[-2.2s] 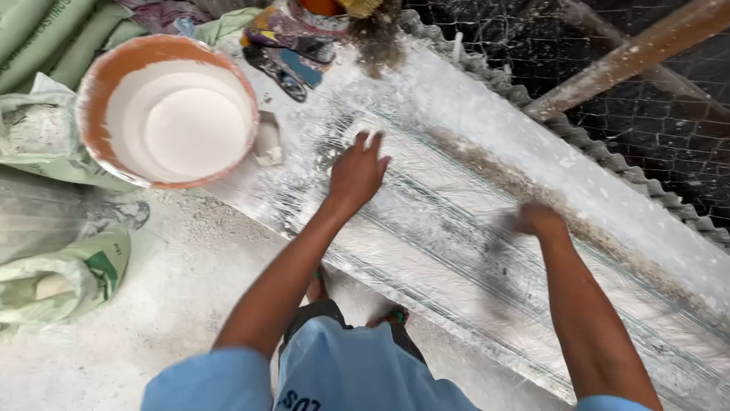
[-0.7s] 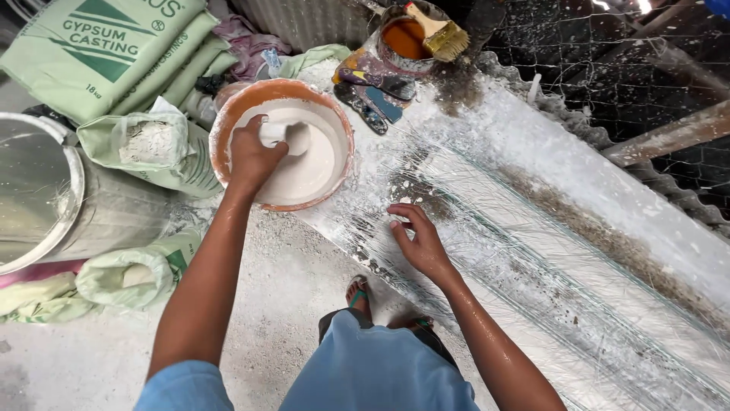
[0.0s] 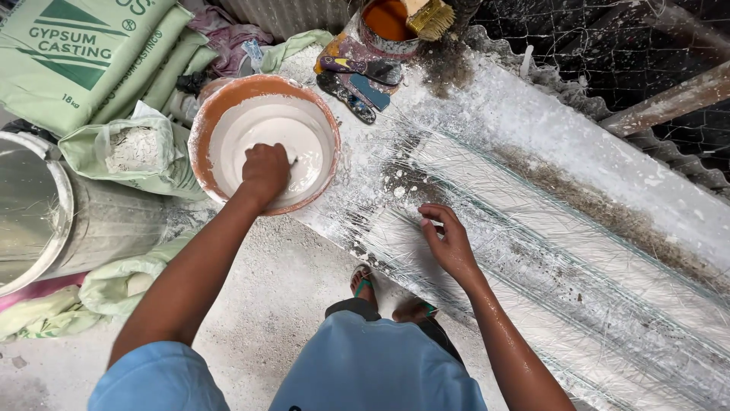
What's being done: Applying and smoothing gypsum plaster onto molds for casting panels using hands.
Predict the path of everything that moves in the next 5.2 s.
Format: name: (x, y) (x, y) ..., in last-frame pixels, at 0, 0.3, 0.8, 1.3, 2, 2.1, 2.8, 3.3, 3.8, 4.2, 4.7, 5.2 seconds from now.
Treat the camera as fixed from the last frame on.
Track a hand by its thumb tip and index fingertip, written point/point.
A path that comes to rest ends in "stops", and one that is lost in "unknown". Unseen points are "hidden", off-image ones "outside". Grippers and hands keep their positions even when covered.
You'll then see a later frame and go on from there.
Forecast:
white plastic scoop: (290, 163) (293, 163) (330, 93) (439, 131) (457, 140) (472, 149) (706, 274) outside outside outside outside outside
left hand: (283, 162)/(275, 161) (269, 146)/(265, 149) (313, 98)/(306, 99) (433, 125)/(420, 121) (454, 142)/(452, 119) (469, 155)/(469, 131) (705, 287)/(712, 261) outside outside outside outside outside
right hand: (424, 221)/(419, 210) (438, 223)/(433, 214) (516, 241)/(510, 230) (575, 284)/(570, 273) (609, 319)/(605, 308) (618, 324)/(614, 312) outside outside outside outside outside outside

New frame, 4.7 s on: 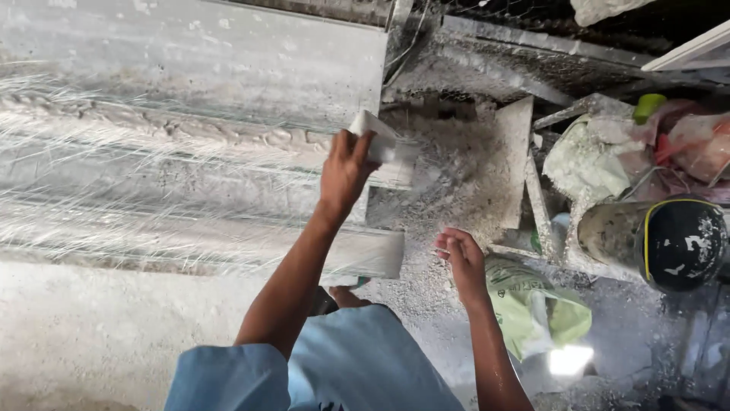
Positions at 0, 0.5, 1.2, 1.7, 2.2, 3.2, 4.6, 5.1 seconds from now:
white plastic scoop: (374, 137) (396, 145) outside outside outside hidden outside outside
left hand: (376, 166)/(373, 133) (401, 157)/(379, 129) outside outside outside outside unknown
right hand: (450, 239)/(446, 231) (454, 229)/(448, 222) (237, 209)/(231, 198) outside outside outside outside outside

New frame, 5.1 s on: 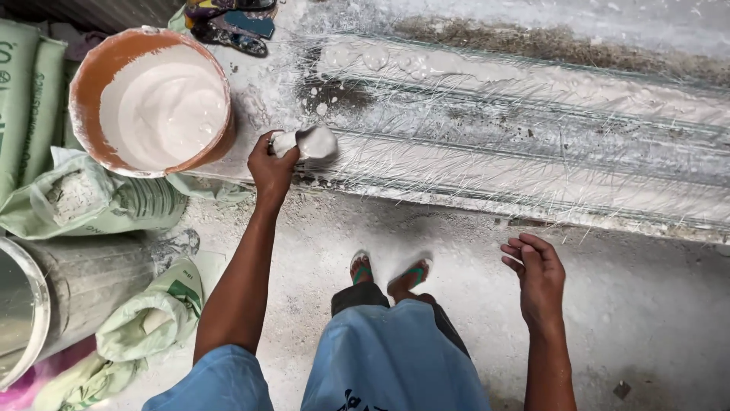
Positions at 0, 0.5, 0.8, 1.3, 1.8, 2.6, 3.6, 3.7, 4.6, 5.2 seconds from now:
white plastic scoop: (306, 144) (412, 138) (572, 140) outside outside outside outside outside outside outside
left hand: (296, 150)/(283, 133) (403, 145)/(392, 121) (549, 151)/(540, 121) outside outside outside outside outside outside (728, 248)/(728, 244)
right hand: (527, 247)/(523, 236) (593, 258)/(587, 248) (728, 283)/(721, 272) outside outside outside outside outside outside outside

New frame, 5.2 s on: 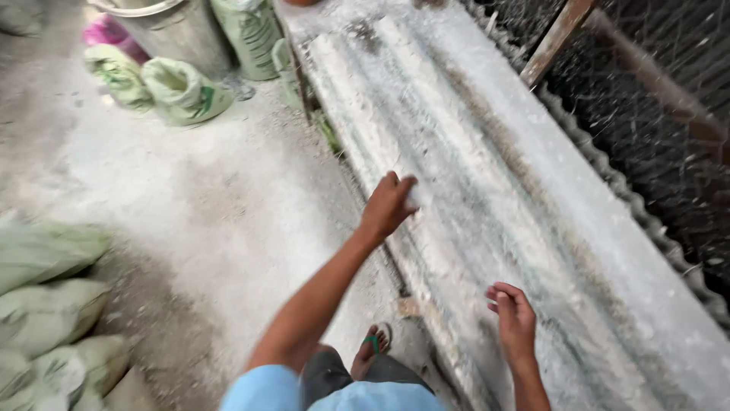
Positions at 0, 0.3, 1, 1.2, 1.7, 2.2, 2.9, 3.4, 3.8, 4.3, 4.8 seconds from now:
white plastic scoop: (409, 196) (370, 53) (351, 4) (343, 6) (335, 12) (344, 58) stops
left hand: (415, 209)/(413, 183) (372, 41)/(368, 13) outside outside outside (324, 14)/(317, 5) (441, 230)/(433, 204) outside outside outside outside
right hand: (502, 295)/(497, 287) (460, 152)/(460, 149) (387, 49)/(394, 33) (377, 30)/(383, 12) (375, 17)/(383, 4) (384, 28)/(393, 19) (504, 240)/(502, 215) outside outside outside outside

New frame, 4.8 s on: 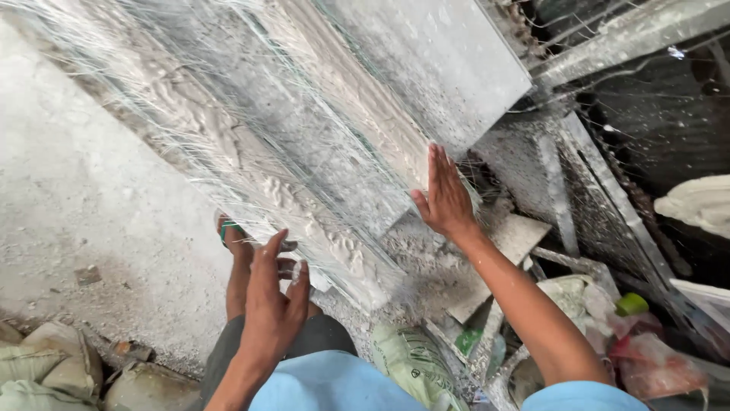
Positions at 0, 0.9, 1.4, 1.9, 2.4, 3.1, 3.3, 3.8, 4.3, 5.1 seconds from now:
left hand: (305, 270)/(286, 232) (126, 186)/(95, 138) outside unknown
right hand: (414, 190)/(432, 151) (260, 14)/outside outside unknown

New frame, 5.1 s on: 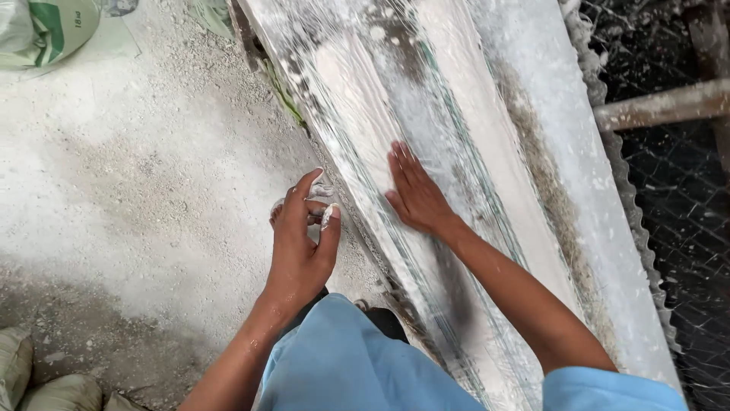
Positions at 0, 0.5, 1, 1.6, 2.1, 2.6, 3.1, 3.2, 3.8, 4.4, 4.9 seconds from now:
left hand: (333, 214)/(318, 170) outside outside outside outside outside outside outside outside outside outside
right hand: (386, 191)/(389, 153) outside outside outside outside outside outside outside outside outside (377, 406)/(392, 389)

